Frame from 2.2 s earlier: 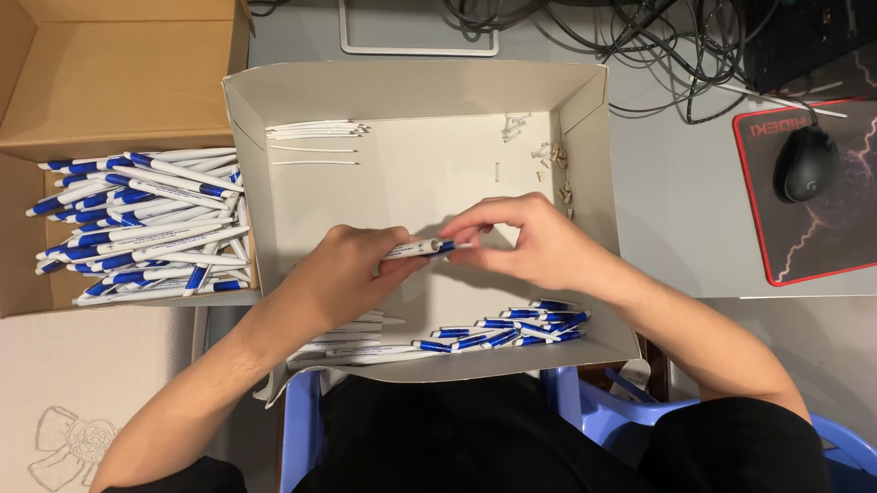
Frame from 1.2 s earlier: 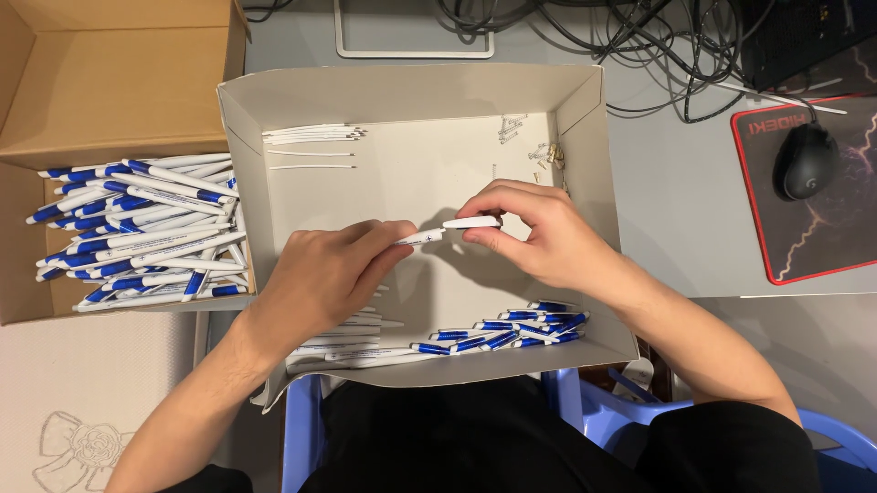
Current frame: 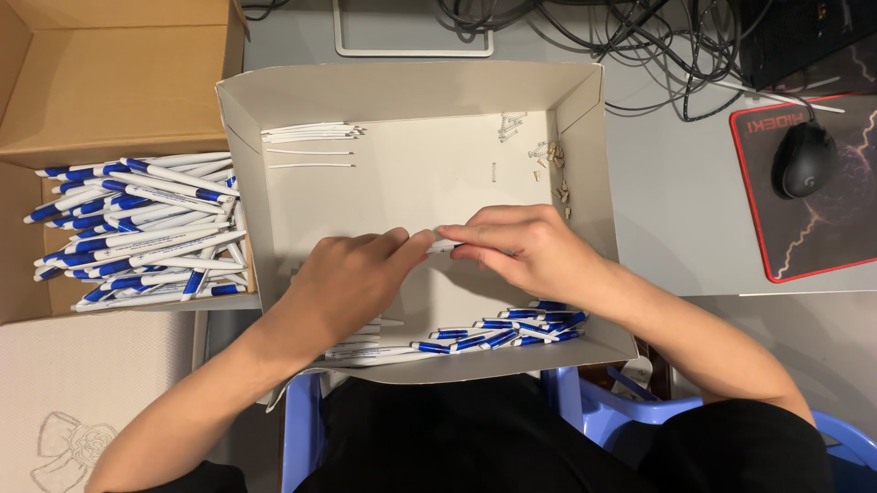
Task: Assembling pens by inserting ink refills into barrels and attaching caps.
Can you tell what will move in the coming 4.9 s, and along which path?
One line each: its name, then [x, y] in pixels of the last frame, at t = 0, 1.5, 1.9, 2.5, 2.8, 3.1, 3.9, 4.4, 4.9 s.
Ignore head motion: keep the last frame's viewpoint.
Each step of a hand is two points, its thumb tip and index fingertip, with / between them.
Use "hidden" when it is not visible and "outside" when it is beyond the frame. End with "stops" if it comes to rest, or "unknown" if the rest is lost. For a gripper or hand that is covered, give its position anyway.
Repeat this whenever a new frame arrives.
blue pen cap with white clip: [452, 245] [459, 257] [464, 243] [465, 254] [462, 252] [460, 259] [460, 266] [466, 256] [467, 260]
left hand: [412, 250]/[423, 249] [433, 264]/[453, 248] [430, 253]/[442, 240] [432, 259]/[448, 246] [433, 265]/[443, 247] [430, 267]/[449, 251] [436, 272]/[457, 258] [433, 265]/[441, 251] [428, 269]/[428, 268]
right hand: [456, 249]/[435, 235] [473, 255]/[476, 268] [475, 252]/[457, 237] [465, 257]/[466, 255] [475, 256]/[460, 246] [477, 251]/[473, 261] [470, 258]/[482, 272] [468, 262]/[455, 248] [464, 268]/[456, 255]

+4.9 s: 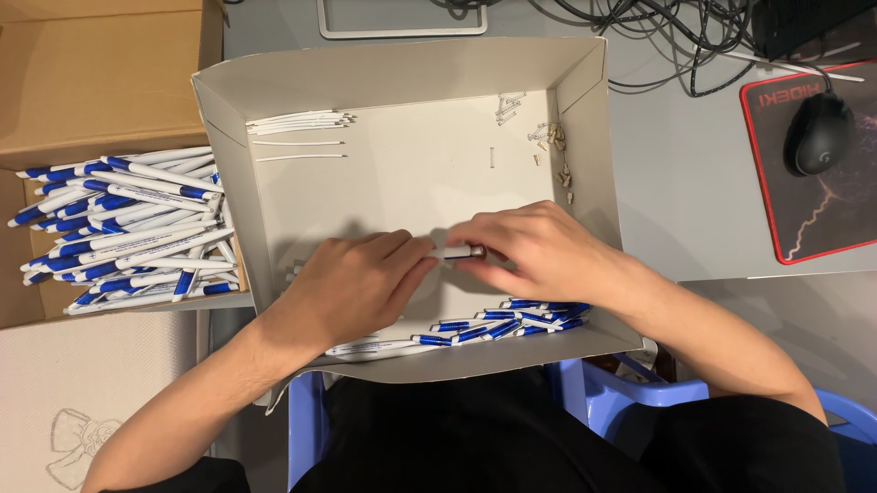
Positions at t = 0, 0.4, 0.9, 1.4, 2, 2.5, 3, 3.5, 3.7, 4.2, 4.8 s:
white pen barrel: [433, 253] [429, 242] [423, 240] [432, 238] [195, 165] hidden hidden hidden hidden hidden hidden
blue pen cap with white clip: [463, 252] [464, 240] [468, 237] [477, 234] [190, 134] hidden hidden hidden hidden hidden hidden
thin white ink refill: [303, 156] [303, 156] [303, 156] [303, 156] [303, 156] [303, 156] [303, 156] [303, 156] [319, 156] [342, 156] [419, 239]
small metal spring: hidden hidden hidden hidden hidden [527, 256] hidden hidden hidden hidden [494, 235]
left hand: [423, 262]/[424, 261] [421, 251]/[431, 235] [417, 253]/[426, 233] [403, 241]/[416, 237] [190, 223]/[214, 183] [105, 245]/[93, 232] [138, 232]/[108, 201] [286, 175]/[273, 185] [301, 153]/[285, 163] [322, 154]/[312, 151] [402, 249]/[417, 246]
right hand: [461, 261]/[452, 248] [475, 229]/[473, 239] [465, 239]/[452, 233] [472, 245]/[456, 244] [512, 210]/[503, 203] [541, 201]/[541, 198] [542, 255]/[540, 237] [537, 240]/[541, 244] [521, 250]/[527, 237] [525, 251]/[544, 247] [513, 226]/[510, 228]

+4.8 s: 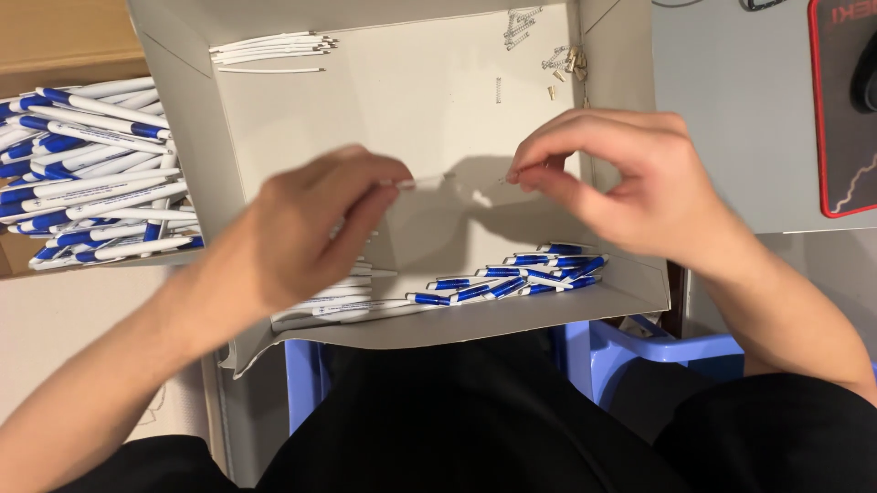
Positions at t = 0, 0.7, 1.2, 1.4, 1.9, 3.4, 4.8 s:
thin white ink refill: [408, 183] [418, 223] [407, 230] [409, 232] [427, 234] [550, 169] hidden
small metal spring: [499, 179] [476, 214] [442, 223] [440, 224] hidden [506, 167] hidden
white pen barrel: hidden hidden hidden hidden hidden [344, 242] [381, 202]
left hand: [386, 196]/[405, 192] [396, 230]/[403, 229] [409, 260]/[426, 206] [378, 250]/[404, 240] [373, 244]/[407, 252] [321, 224]/[321, 244] [358, 217]/[380, 198]
right hand: [521, 168]/[518, 170] [495, 216]/[500, 214] [458, 224]/[455, 219] [457, 225]/[452, 217] [439, 234]/[438, 231] [520, 171]/[506, 164] [451, 193]/[449, 187]

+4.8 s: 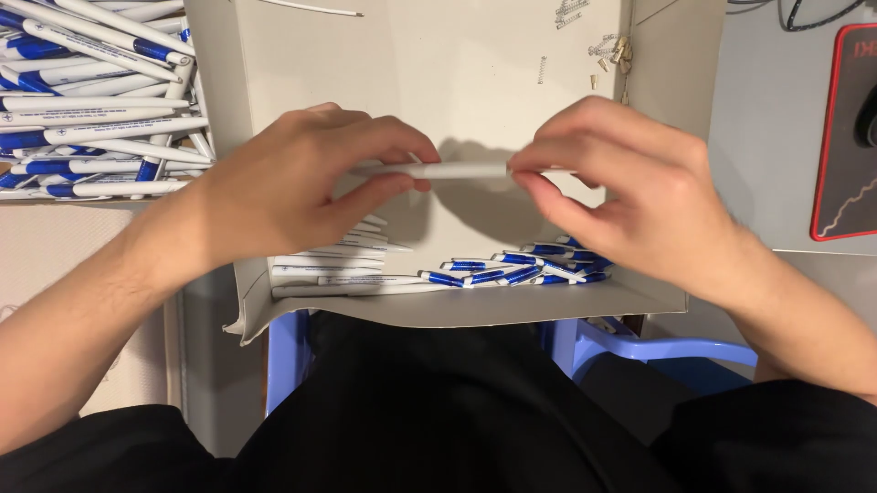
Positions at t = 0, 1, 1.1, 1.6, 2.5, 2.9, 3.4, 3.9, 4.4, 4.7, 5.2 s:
white pen barrel: [432, 171] [415, 160] [400, 163] [445, 216] [498, 256] [452, 177] [444, 169] [426, 168] [421, 153] [434, 129] [448, 97]
blue pen cap with white clip: hidden hidden hidden hidden hidden [537, 185] [531, 173] [538, 155] [547, 150] [560, 141] [552, 143]
small beige clicker piece: hidden hidden hidden hidden hidden [582, 153] [552, 163] hidden hidden hidden hidden
left hand: [410, 184]/[434, 166] [399, 179]/[415, 158] [390, 181]/[401, 163] [430, 242]/[426, 219] [459, 243]/[475, 238] [525, 197]/[482, 188] [518, 192]/[470, 181] [524, 179]/[455, 178] [535, 171]/[449, 177] [553, 171]/[455, 166] [550, 151]/[466, 157]
right hand: [518, 170]/[519, 164] [556, 125]/[549, 116] [576, 111]/[570, 101] [643, 79]/[637, 90] [572, 107]/[592, 113] [606, 155]/[584, 157] [557, 165]/[566, 170] [542, 170]/[574, 138] [545, 173]/[576, 142] [555, 153]/[582, 129] [545, 154]/[560, 119]

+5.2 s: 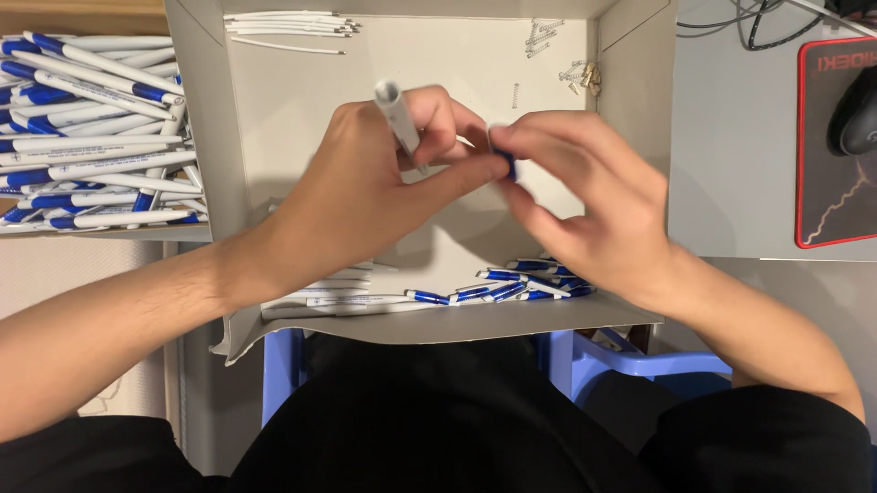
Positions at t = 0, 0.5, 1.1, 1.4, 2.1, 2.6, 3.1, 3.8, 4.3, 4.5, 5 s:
white pen barrel: [400, 120] [448, 160] [466, 184] [467, 185] [428, 185] [440, 198] [437, 198] [436, 203] [467, 200] [471, 204] [444, 205]
blue pen cap with white clip: [503, 159] [558, 153] [521, 180] [515, 182] [513, 186] [509, 200] [505, 192] [497, 207] [505, 198] stops
left hand: [499, 165]/[421, 174] [430, 168]/[434, 147] [447, 184]/[437, 175] [447, 184]/[433, 178] [387, 176]/[460, 169] [409, 185]/[490, 184] [400, 188]/[477, 185] [414, 189]/[469, 184] [449, 192]/[447, 187] [453, 195]/[444, 194] [428, 216]/[447, 204]
right hand: [503, 169]/[509, 136] [562, 151]/[565, 140] [524, 182]/[514, 169] [515, 180]/[504, 168] [506, 205]/[502, 169] [521, 185]/[521, 229] [527, 187]/[505, 199] [520, 193]/[518, 230] [511, 198]/[500, 194] [520, 189]/[512, 216] [503, 206]/[498, 182]

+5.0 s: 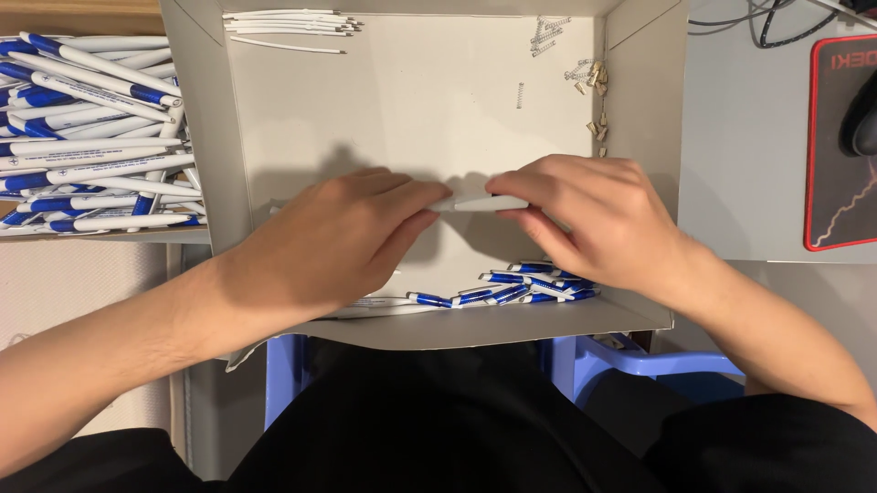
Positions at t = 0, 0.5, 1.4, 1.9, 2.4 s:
left hand: [429, 218]/[449, 205] [407, 208]/[431, 197] unknown
right hand: [506, 207]/[501, 183] [507, 208]/[509, 227] [580, 141]/[582, 143] [586, 146]/[586, 148] [579, 139]/[589, 148]

